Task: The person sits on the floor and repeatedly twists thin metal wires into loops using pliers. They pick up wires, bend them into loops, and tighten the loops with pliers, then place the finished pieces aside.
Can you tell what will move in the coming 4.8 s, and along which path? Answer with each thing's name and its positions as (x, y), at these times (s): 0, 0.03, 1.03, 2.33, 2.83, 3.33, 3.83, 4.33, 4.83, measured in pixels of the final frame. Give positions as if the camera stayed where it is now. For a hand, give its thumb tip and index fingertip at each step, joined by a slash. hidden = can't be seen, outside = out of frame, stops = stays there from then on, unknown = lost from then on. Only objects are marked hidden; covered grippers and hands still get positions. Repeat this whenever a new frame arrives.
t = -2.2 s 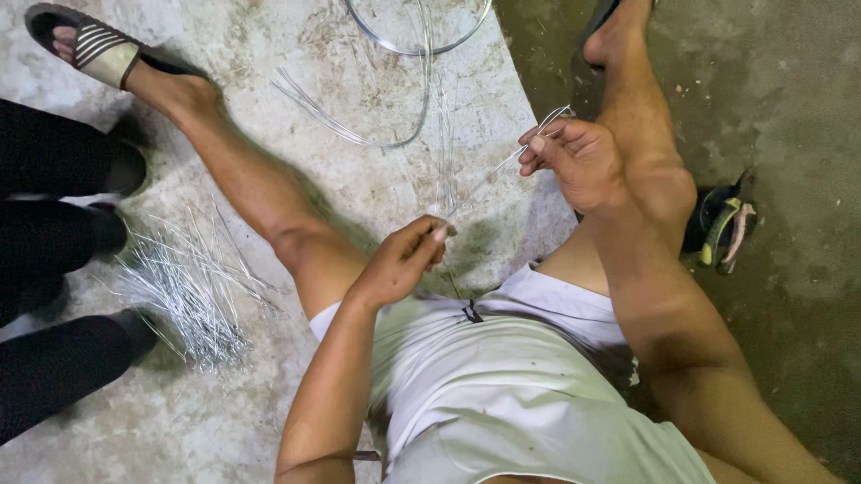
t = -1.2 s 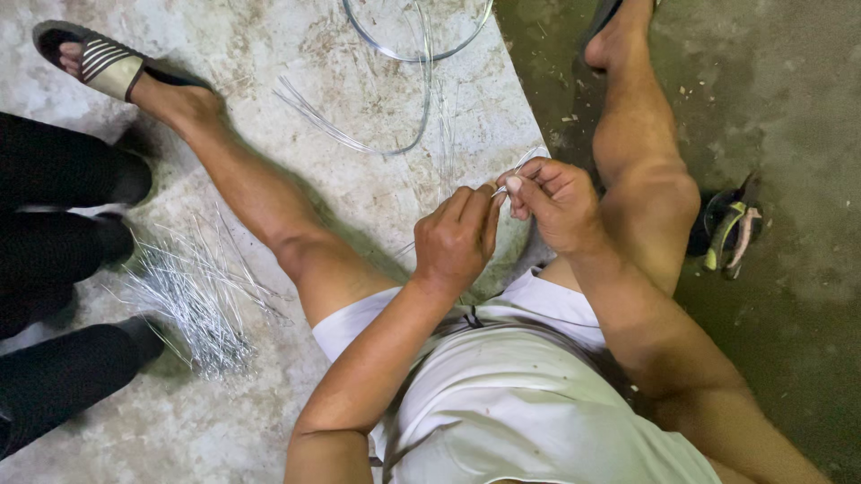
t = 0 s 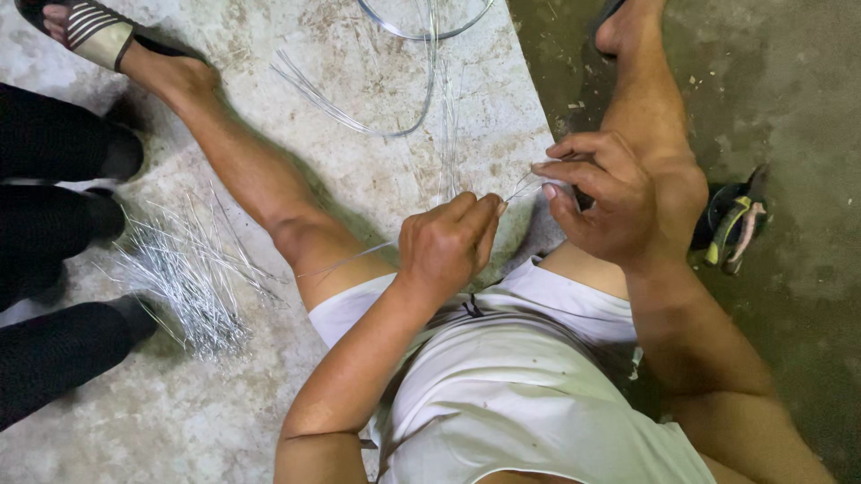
left hand: (500, 211)/(497, 205) (499, 212)/(495, 205) (503, 219)/(502, 206) (488, 213)/(492, 207) (492, 211)/(496, 200) (499, 221)/(494, 228) (503, 220)/(504, 223) (490, 212)/(494, 209) (487, 210)/(486, 200)
right hand: (555, 185)/(549, 166) (557, 185)/(551, 166) (545, 188)/(547, 185) (511, 223)/(514, 217) (515, 206)/(536, 177) (517, 217)/(517, 212) (518, 217)/(522, 213) (514, 216)/(525, 203) (497, 217)/(501, 218)

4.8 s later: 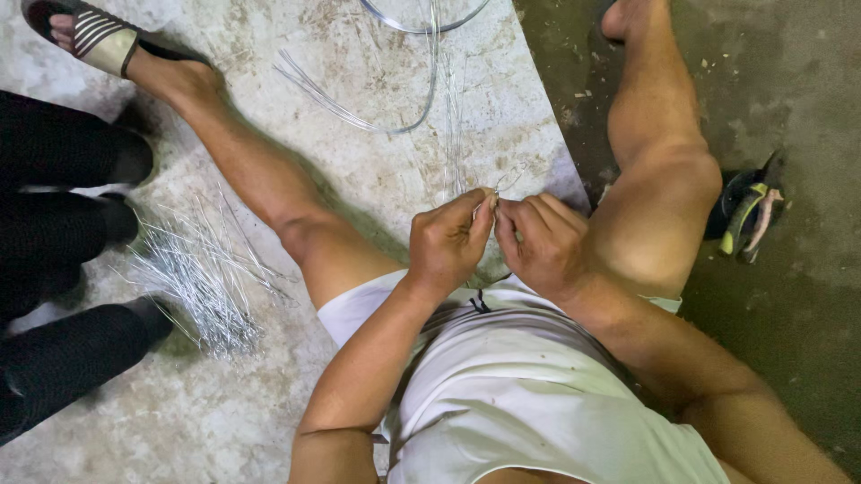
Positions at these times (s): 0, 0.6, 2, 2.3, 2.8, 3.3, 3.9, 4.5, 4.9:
looped bunch of thin metal wires: (494, 198) (493, 210) (507, 245) (496, 227) (491, 220) (501, 244) (496, 230) stops
left hand: (491, 202)/(490, 192) (488, 215)/(488, 206) (492, 253)/(498, 245) (483, 236)/(486, 224) (481, 230)/(483, 218) (491, 248)/(491, 238) (488, 237)/(487, 236) (487, 236)/(483, 247) (492, 238)/(488, 247)
right hand: (501, 209)/(506, 210) (512, 228)/(519, 225) (522, 231)/(523, 228) (510, 242)/(509, 251) (505, 239)/(510, 232) (501, 228)/(501, 235) (507, 238)/(510, 227) (516, 254)/(515, 225) (513, 238)/(513, 227)

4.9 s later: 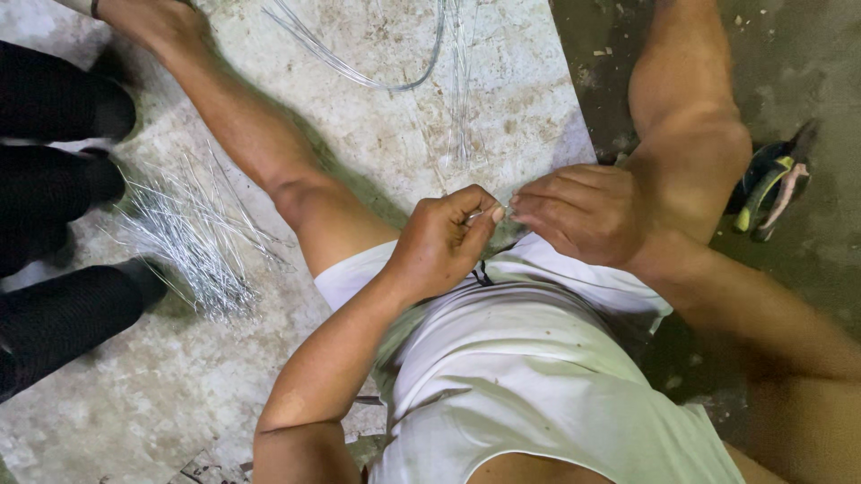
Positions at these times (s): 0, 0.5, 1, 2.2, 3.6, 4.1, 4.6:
looped bunch of thin metal wires: (507, 210) (518, 235) (515, 214) (521, 226) (487, 106) (544, 94) (517, 96)
pliers with yellow-green and pink handles: (779, 181) (779, 181) (779, 181) (779, 181) (774, 160) (819, 162) (594, 192)
left hand: (498, 215)/(493, 225) (498, 249)/(502, 239) (501, 226)/(500, 220) (501, 229)/(499, 229) (483, 171)/(484, 154) (482, 166)/(480, 154) (465, 178)/(464, 166)
right hand: (520, 216)/(521, 204) (524, 222)/(527, 236) (523, 221)/(532, 207) (548, 221)/(561, 235) (738, 179)/(807, 167) (800, 151)/(821, 139) (586, 226)/(578, 207)

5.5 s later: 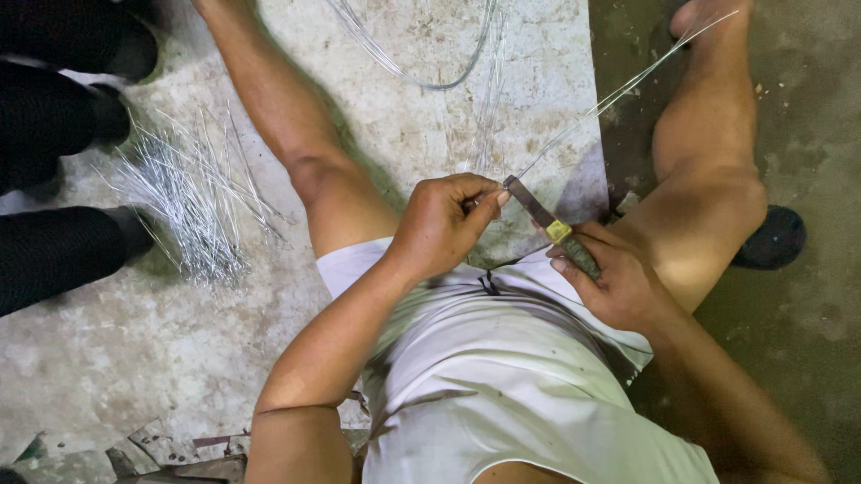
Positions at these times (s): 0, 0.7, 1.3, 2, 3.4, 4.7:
right hand: (557, 263)/(557, 250) (557, 262)/(552, 245) (555, 265)/(545, 253) (555, 255)/(557, 252) (550, 263)/(536, 240) (549, 264)/(538, 247)

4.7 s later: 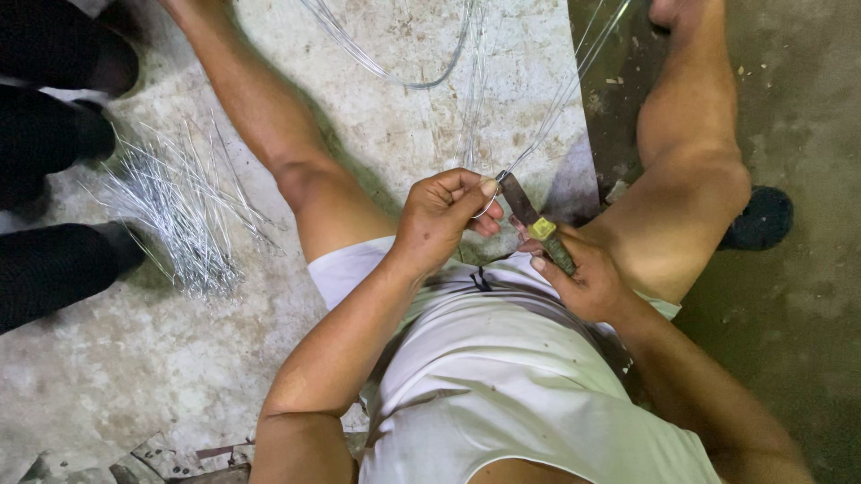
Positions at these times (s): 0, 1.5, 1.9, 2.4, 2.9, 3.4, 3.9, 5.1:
looped bunch of thin metal wires: (549, 121) (519, 116) (606, 139) (626, 163) (602, 153) (583, 145) (555, 129) (211, 215)
pliers with yellow-green and pink handles: (540, 229) (781, 159) (774, 214) (762, 213) (764, 230) stops
left hand: (488, 187)/(496, 194) (483, 183)/(482, 168) (503, 202)/(509, 192) (502, 213)/(522, 196) (528, 212)/(532, 211) (514, 218)/(508, 202) (499, 213)/(496, 211) (259, 253)/(260, 246)
right hand: (538, 261)/(526, 245) (726, 193)/(732, 185) (755, 225)/(772, 229) (725, 231)/(770, 232) (581, 220)/(571, 201) (533, 202)/(534, 203) (514, 194)/(510, 203) (432, 213)/(425, 204)

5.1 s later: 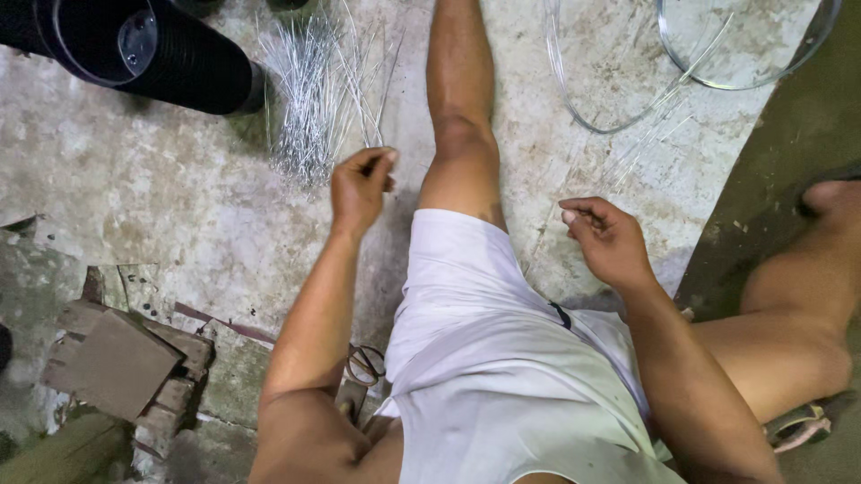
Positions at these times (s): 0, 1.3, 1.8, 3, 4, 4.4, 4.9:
single thin metal wire: hidden hidden hidden hidden (843, 125) (615, 222) (625, 201)
single curved metal wire: hidden (616, 120) (628, 124) hidden (615, 160) (681, 161) (689, 154)
left hand: (394, 157)/(395, 153) (610, 124)/(606, 122) (631, 128)/(627, 120) (714, 109)/(712, 109) (607, 78)/(614, 51) (666, 89)/(681, 77) (682, 92)/(691, 85)
right hand: (567, 217)/(562, 206) (605, 269)/(611, 257) (607, 268)/(614, 259) (694, 201)/(688, 183) (757, 219)/(770, 202) (713, 235)/(719, 215) (660, 239)/(657, 219)

